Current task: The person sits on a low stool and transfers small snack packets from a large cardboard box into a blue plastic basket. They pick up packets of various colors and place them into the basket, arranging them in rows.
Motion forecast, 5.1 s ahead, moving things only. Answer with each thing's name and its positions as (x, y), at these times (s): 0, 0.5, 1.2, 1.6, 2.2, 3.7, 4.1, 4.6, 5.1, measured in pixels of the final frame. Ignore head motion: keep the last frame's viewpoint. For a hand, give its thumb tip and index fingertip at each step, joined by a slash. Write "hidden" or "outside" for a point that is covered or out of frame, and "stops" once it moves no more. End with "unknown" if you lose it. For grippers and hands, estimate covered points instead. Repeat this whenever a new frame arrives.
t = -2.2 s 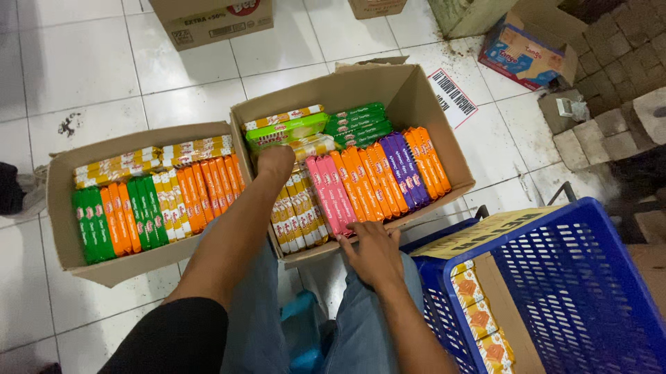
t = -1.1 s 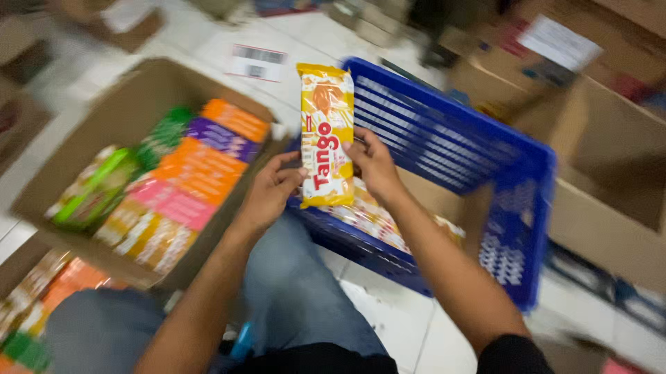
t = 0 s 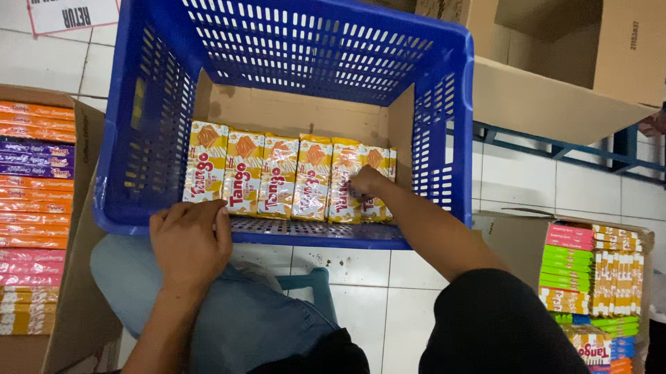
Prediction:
left hand: (223, 208)/(225, 206) (224, 209)/(226, 207) (225, 208)/(227, 206) (225, 207)/(227, 206) (225, 210)/(226, 208) (88, 344)/(80, 313) outside outside outside
right hand: (343, 193)/(360, 184) (345, 186)/(361, 175) (344, 188)/(360, 178) (340, 191)/(359, 178) (343, 190)/(358, 172) (1, 300)/outside (0, 333)/(17, 304) outside outside

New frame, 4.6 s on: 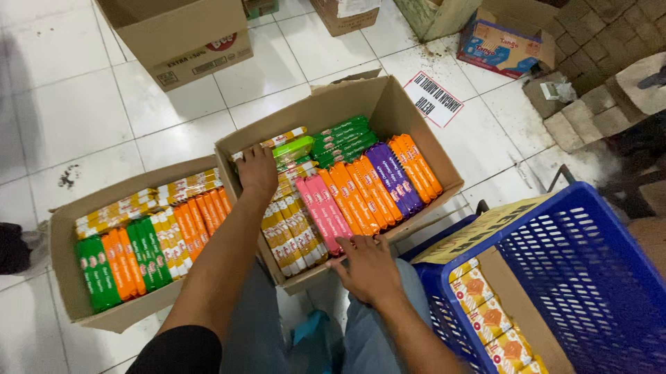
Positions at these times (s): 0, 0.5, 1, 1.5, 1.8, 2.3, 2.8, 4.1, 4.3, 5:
lime green Tango wafer packet: (285, 151) (293, 142) (651, 341) outside outside outside outside outside stops
left hand: (268, 171)/(263, 156) (273, 163)/(264, 157) (568, 348)/(569, 328) outside outside outside outside (303, 237)/(307, 222) (273, 175)/(267, 151) (252, 158)/(250, 149)
right hand: (330, 262)/(337, 242) (330, 261)/(338, 240) (606, 371)/outside outside outside outside outside (327, 267)/(336, 253) (322, 262)/(330, 247) (318, 256)/(327, 240)

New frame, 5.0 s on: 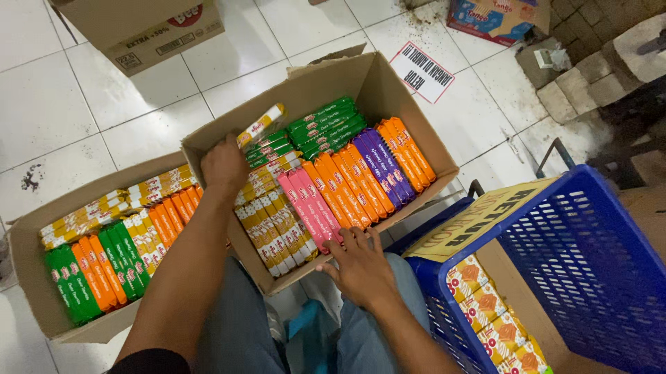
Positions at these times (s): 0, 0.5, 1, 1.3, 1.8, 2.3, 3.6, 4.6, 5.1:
yellow and white Tango wafer packet: (253, 129) (313, 185) (519, 328) outside outside outside outside stops
left hand: (238, 157)/(236, 147) (311, 217)/(313, 197) outside/(490, 342) outside outside outside outside outside outside/(501, 367)
right hand: (319, 265)/(327, 246) (339, 257)/(356, 217) (526, 330)/(531, 311) outside outside outside outside outside outside

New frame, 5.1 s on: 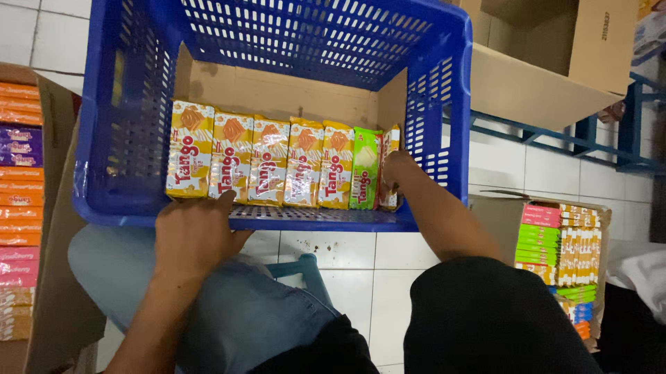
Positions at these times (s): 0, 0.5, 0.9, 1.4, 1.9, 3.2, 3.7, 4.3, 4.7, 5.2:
blue plastic basket: (283, 107) (283, 107) (283, 111) (297, 116) (316, 142) (302, 106) (314, 106) stops
stack of pink Tango wafer packets: (19, 266) (19, 266) (19, 266) (19, 266) (19, 266) (19, 266) outside outside outside (163, 200)
left hand: (246, 226)/(231, 198) (244, 224)/(228, 200) (238, 228)/(220, 208) (237, 234)/(233, 208) (245, 263)/(234, 227) outside outside outside unknown
right hand: (383, 178)/(391, 169) (378, 182)/(388, 191) (341, 218)/(349, 217) (326, 239)/(351, 225) (331, 253)/(357, 238) (344, 205)/(346, 199) unknown

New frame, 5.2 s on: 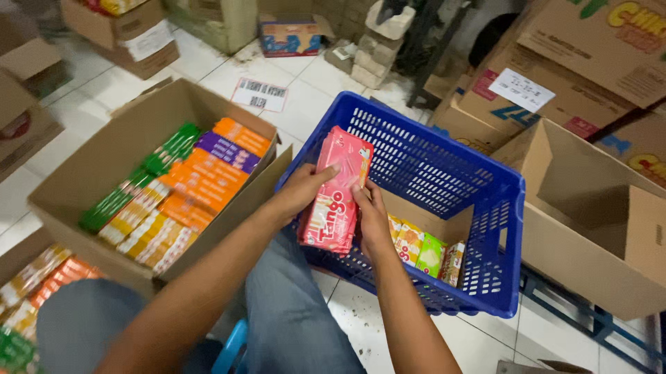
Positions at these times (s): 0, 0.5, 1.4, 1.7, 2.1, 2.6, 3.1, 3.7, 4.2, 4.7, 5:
stack of pink Tango wafer packets: (336, 190) (330, 190) (312, 199) (312, 202) (308, 207) (309, 202) (316, 193) stops
stack of orange Tango wafer packets: (198, 188) (198, 188) (198, 188) (198, 188) (198, 188) (198, 188) (198, 188) (185, 190) (174, 190) (175, 177) (199, 184)
left hand: (356, 172)/(343, 180) (297, 165)/(299, 158) (292, 163)/(296, 157) (292, 163)/(295, 156) (298, 161)/(299, 155) (294, 169)/(288, 158) (198, 229)/(192, 225) (178, 227)/(179, 239) (176, 218)/(176, 225) (166, 186)/(154, 181) (191, 201)/(179, 179)
right hand: (354, 185)/(358, 178) (329, 180)/(346, 184) (312, 203)/(324, 198) (310, 207)/(320, 206) (313, 217)/(317, 218) (318, 229)/(322, 222) (233, 173)/(228, 160) (188, 200)/(187, 189) (162, 201)/(184, 180) (172, 173)/(181, 173) (206, 175)/(211, 174)

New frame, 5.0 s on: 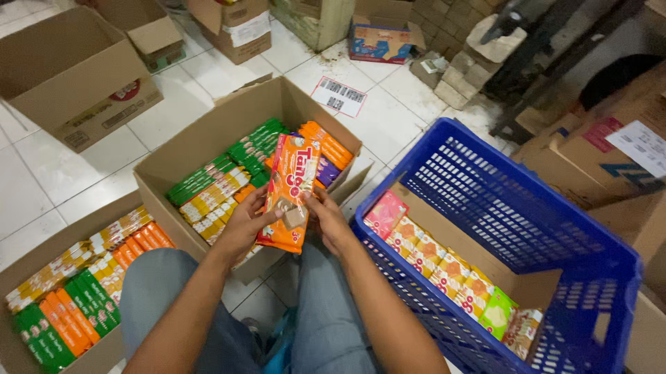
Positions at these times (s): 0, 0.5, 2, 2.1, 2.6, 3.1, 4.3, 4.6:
stack of orange Tango wafer packets: (289, 193) (450, 199) (438, 245) (428, 248) (410, 249) (413, 245) (406, 237) (406, 237)
left hand: (283, 214)/(273, 186) (401, 213)/(404, 194) (449, 256)/(461, 259) (441, 248)/(455, 260) (424, 256)/(428, 258) (405, 271)/(408, 275) (252, 256)/(241, 235) (262, 262)/(257, 253)
right hand: (302, 191)/(302, 186) (463, 199)/(457, 198) (500, 286)/(492, 273) (501, 291)/(492, 279) (494, 288)/(488, 269) (495, 290)/(488, 272) (494, 283)/(493, 276) (416, 229)/(414, 221)

